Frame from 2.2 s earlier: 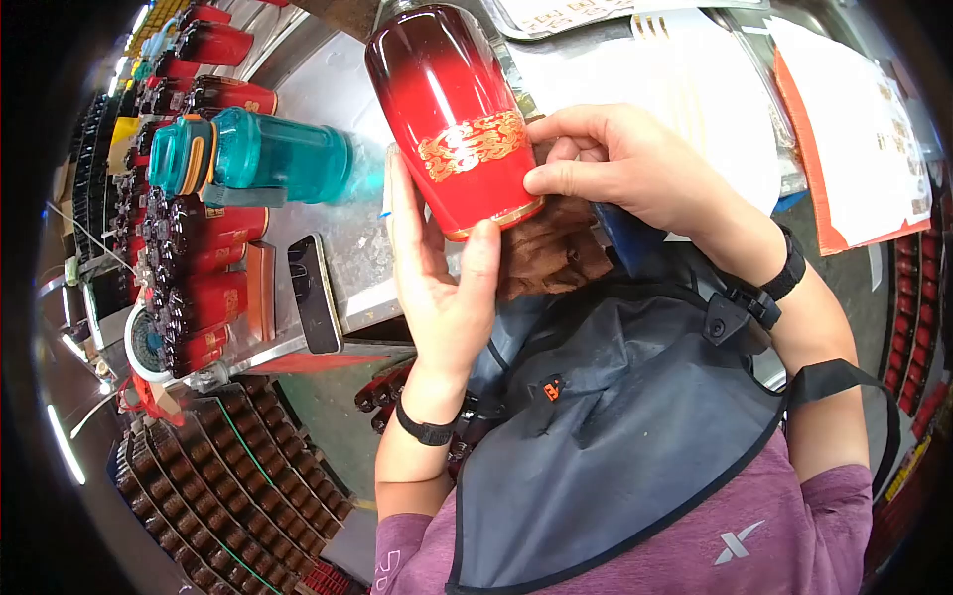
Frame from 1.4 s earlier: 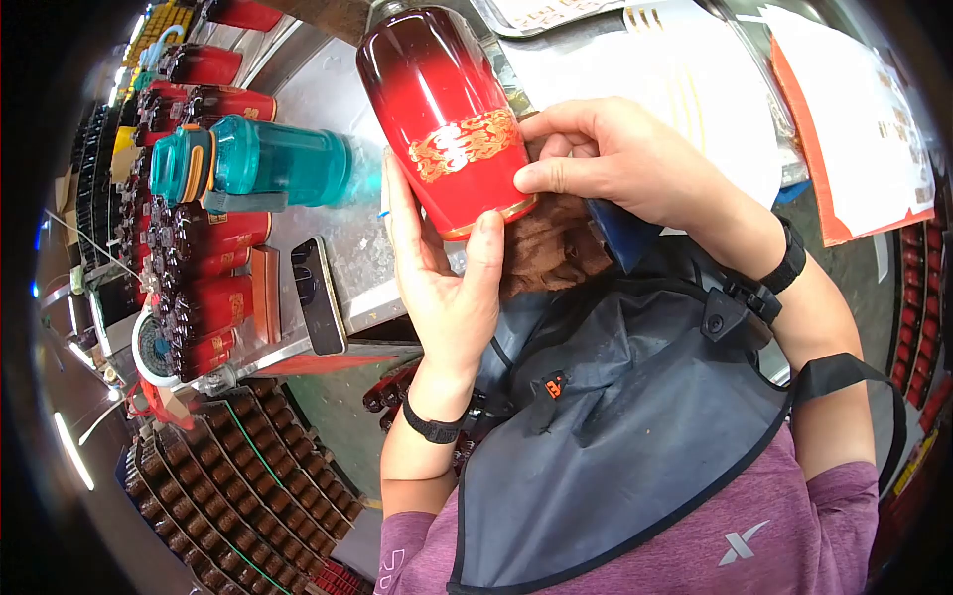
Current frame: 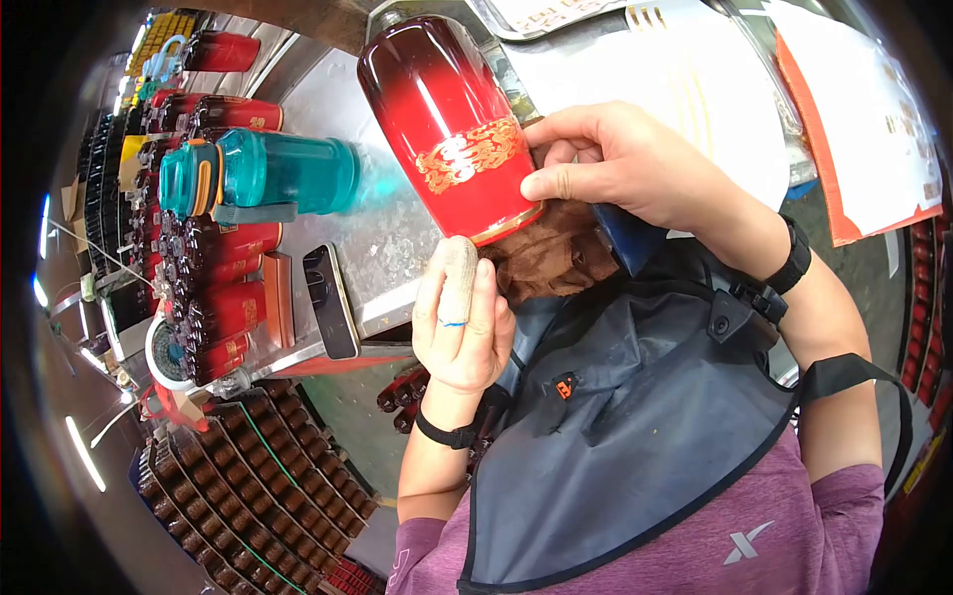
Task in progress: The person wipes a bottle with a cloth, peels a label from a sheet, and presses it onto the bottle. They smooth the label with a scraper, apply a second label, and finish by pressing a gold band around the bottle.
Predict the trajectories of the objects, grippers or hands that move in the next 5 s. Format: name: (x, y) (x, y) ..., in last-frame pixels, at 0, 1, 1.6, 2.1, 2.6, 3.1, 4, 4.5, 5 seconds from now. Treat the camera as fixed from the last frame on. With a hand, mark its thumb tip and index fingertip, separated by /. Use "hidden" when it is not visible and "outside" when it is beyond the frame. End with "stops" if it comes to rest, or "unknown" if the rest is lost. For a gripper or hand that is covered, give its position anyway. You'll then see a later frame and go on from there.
blue scraper card: (631, 237) (634, 235) (633, 235) (572, 85) (572, 121) (573, 126) (568, 89) (589, 84) (594, 90)
left hand: (496, 296)/(482, 254) (547, 272)/(559, 244) (544, 263)/(554, 226) (474, 287)/(481, 255) (475, 277)/(495, 254) (483, 277)/(498, 255) (479, 288)/(492, 261) stops
right hand: (525, 188)/(528, 170) (529, 189)/(515, 153) (528, 190)/(516, 151) (453, 97)/(456, 94) (406, 141)/(437, 81) (418, 123)/(466, 59) (417, 93)/(457, 100) (453, 82)/(470, 91) (443, 84)/(472, 91)

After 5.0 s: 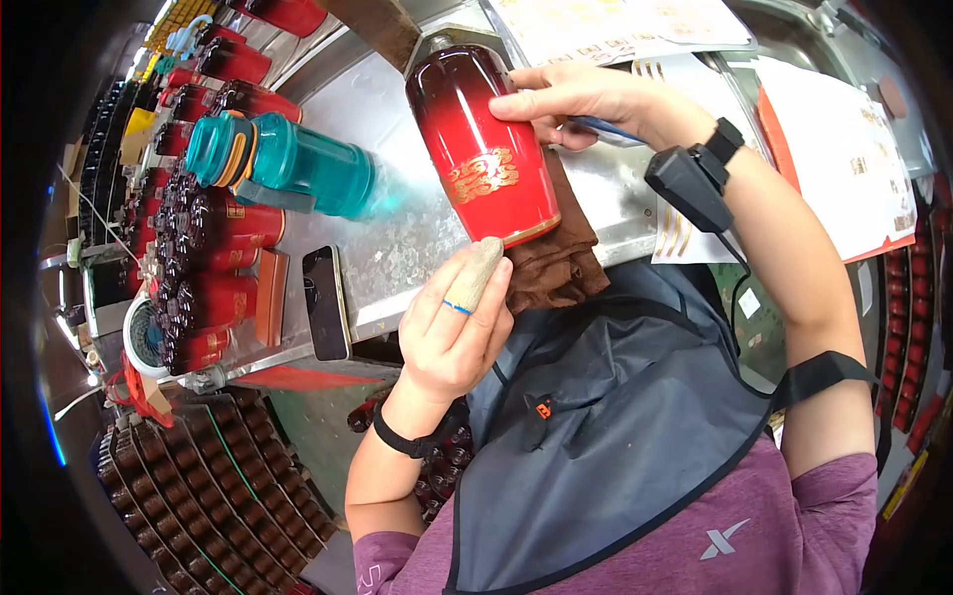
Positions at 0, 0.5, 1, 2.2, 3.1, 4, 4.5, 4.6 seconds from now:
blue scraper card: (605, 129) (606, 117) (600, 128) (595, 170) (589, 142) (585, 154) stops
left hand: (489, 291)/(506, 260) (490, 292)/(507, 262) (483, 290)/(503, 260) (490, 293)/(510, 261) (461, 288)/(467, 251) (515, 276)/(540, 246) (483, 290)/(492, 256) (486, 290)/(501, 260)
right hand: (485, 107)/(500, 118) (483, 104)/(511, 123) (475, 127)/(506, 105) (449, 158)/(489, 110) (467, 136)/(484, 137) stops

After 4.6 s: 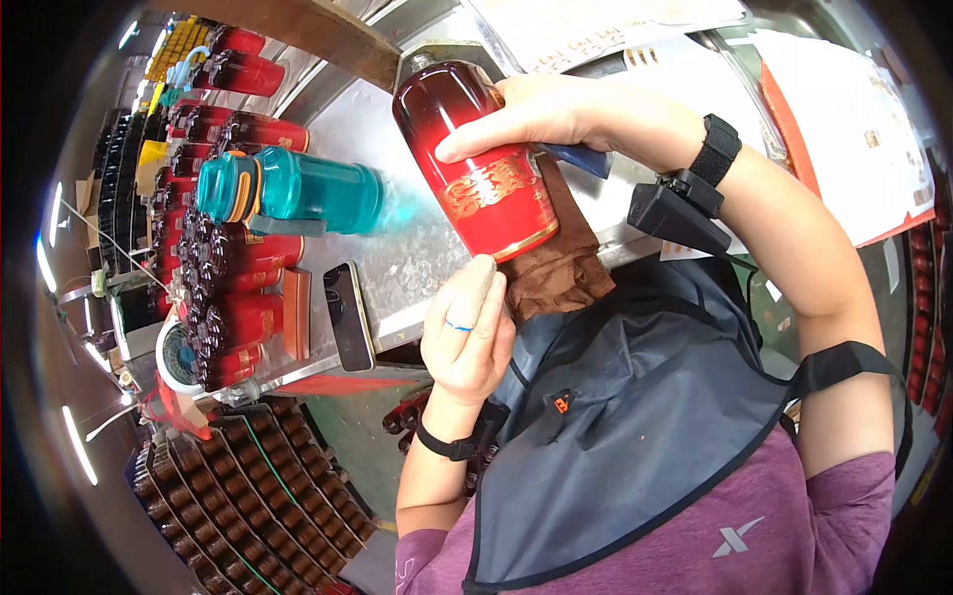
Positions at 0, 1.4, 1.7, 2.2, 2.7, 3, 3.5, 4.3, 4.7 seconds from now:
blue scraper card: (578, 158) (589, 135) (572, 120) (579, 123) (587, 125) (573, 160) (568, 145) (594, 126) (576, 160)
right hand: (449, 154)/(471, 148) (435, 155)/(491, 114) (445, 124)/(478, 125) (458, 126)/(498, 130) (463, 124)/(496, 133) (436, 161)/(487, 125) (428, 133)/(479, 151) (463, 115)/(497, 128) (425, 168)/(493, 123)

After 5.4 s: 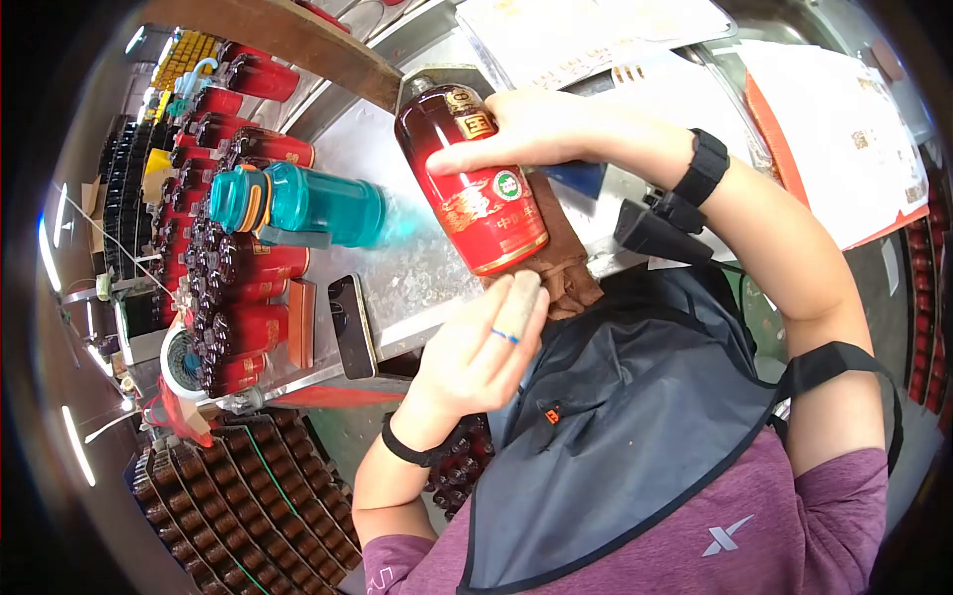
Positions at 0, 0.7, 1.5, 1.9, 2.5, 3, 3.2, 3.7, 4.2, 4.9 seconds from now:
red gradient glass bottle: (471, 178) (453, 184) (467, 179) (461, 172) (463, 176) (449, 182) (438, 185) (469, 175) stops
blue scraper card: (578, 178) (687, 352) (713, 299) (749, 34) (752, 29) (448, 131) (457, 118) (481, 88) (552, 180) (541, 172)
left hand: (515, 318)/(540, 295) (506, 297)/(515, 267) (413, 149)/(451, 130) (485, 247)/(398, 178) (527, 265)/(397, 184) (521, 265)/(392, 175) (506, 251)/(393, 162) (463, 156)/(402, 136) (426, 153)/(411, 131) (402, 148)/(414, 122)
right hand: (439, 171)/(489, 142) (657, 239)/(622, 296) (653, 255)/(658, 295) (716, 4)/(726, 13) (719, 5)/(725, 8) (465, 139)/(450, 142) (438, 149)/(408, 160) (422, 82)/(368, 27) (455, 149)/(476, 103) (453, 142)/(469, 106)

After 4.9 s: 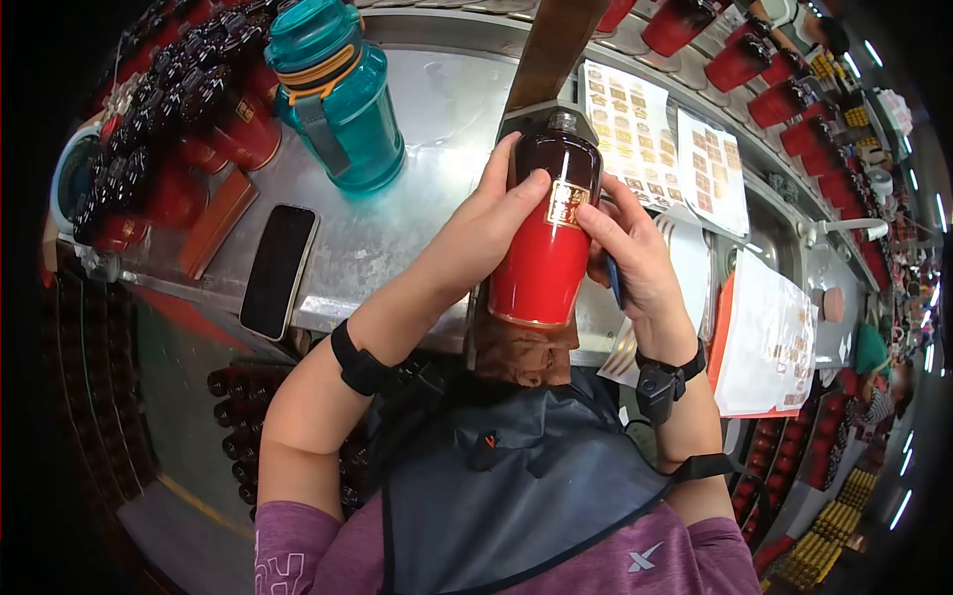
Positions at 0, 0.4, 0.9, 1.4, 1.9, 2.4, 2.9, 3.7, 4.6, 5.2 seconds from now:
red gradient glass bottle: (546, 226) (545, 225) (544, 228) (545, 226) (545, 225) (546, 222) (544, 220) (546, 225) (531, 227) (539, 299)
blue scraper card: (614, 278) (616, 280) (610, 279) (616, 274) (593, 272) (589, 269) (587, 264) (648, 140) (557, 203) (681, 224)
square gold label: (567, 204) (569, 204) (566, 201) (566, 200) (567, 195) (568, 195) (566, 191) (566, 194) (567, 249) (567, 286)
left hand: (533, 168)/(529, 141) (546, 187)/(520, 149) (552, 200)/(521, 149) (535, 184)/(528, 147) (554, 198)/(542, 149) (559, 202)/(544, 156) (557, 199)/(540, 151) (558, 204)/(532, 152) (551, 106)/(572, 136) (571, 181)/(581, 209)
right hand: (582, 206)/(583, 174) (588, 214)/(585, 181) (578, 209)/(584, 176) (605, 201)/(587, 190) (592, 261)/(601, 231) (589, 262)/(599, 235) (585, 256)/(599, 230) (628, 140)/(627, 126) (567, 225)/(563, 201) (655, 238)/(650, 209)

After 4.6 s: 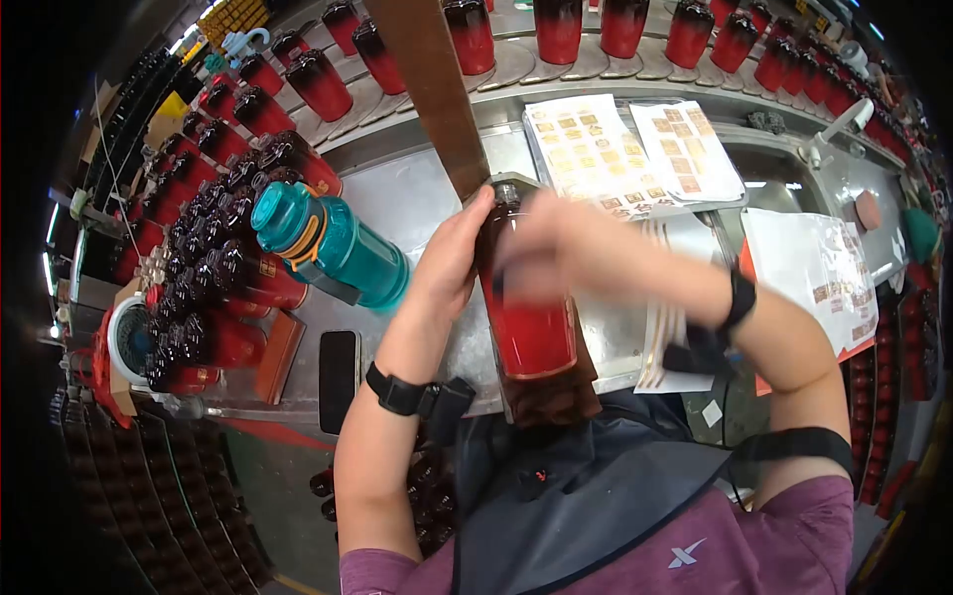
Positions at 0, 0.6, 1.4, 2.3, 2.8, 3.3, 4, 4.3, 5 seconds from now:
red gradient glass bottle: (527, 286) (551, 346) (258, 305) (290, 266) stops
blue scraper card: (509, 278) (600, 262) (669, 269) hidden hidden hidden (627, 328) (623, 321) (668, 151)
square gold label: (543, 305) (555, 336) (256, 308) hidden hidden hidden hidden hidden hidden
red gradient glass bottle: hidden hidden hidden (567, 27) (537, 17) (664, 110) (551, 301) (538, 295) (533, 302)
left hand: (485, 188)/(519, 199) (518, 252)/(542, 267) (194, 297)/(195, 284) (260, 269)/(234, 254) (267, 393)/(245, 377) (429, 429)/(387, 372) (541, 299)/(516, 259) (544, 283)/(488, 237) (553, 380)/(471, 267)
right hand: (524, 292)/(514, 274) (586, 282)/(564, 264) (663, 285)/(653, 255) outside outside (688, 18)/(697, 7) (554, 286)/(558, 285) (554, 276)/(550, 255) (635, 141)/(642, 136)

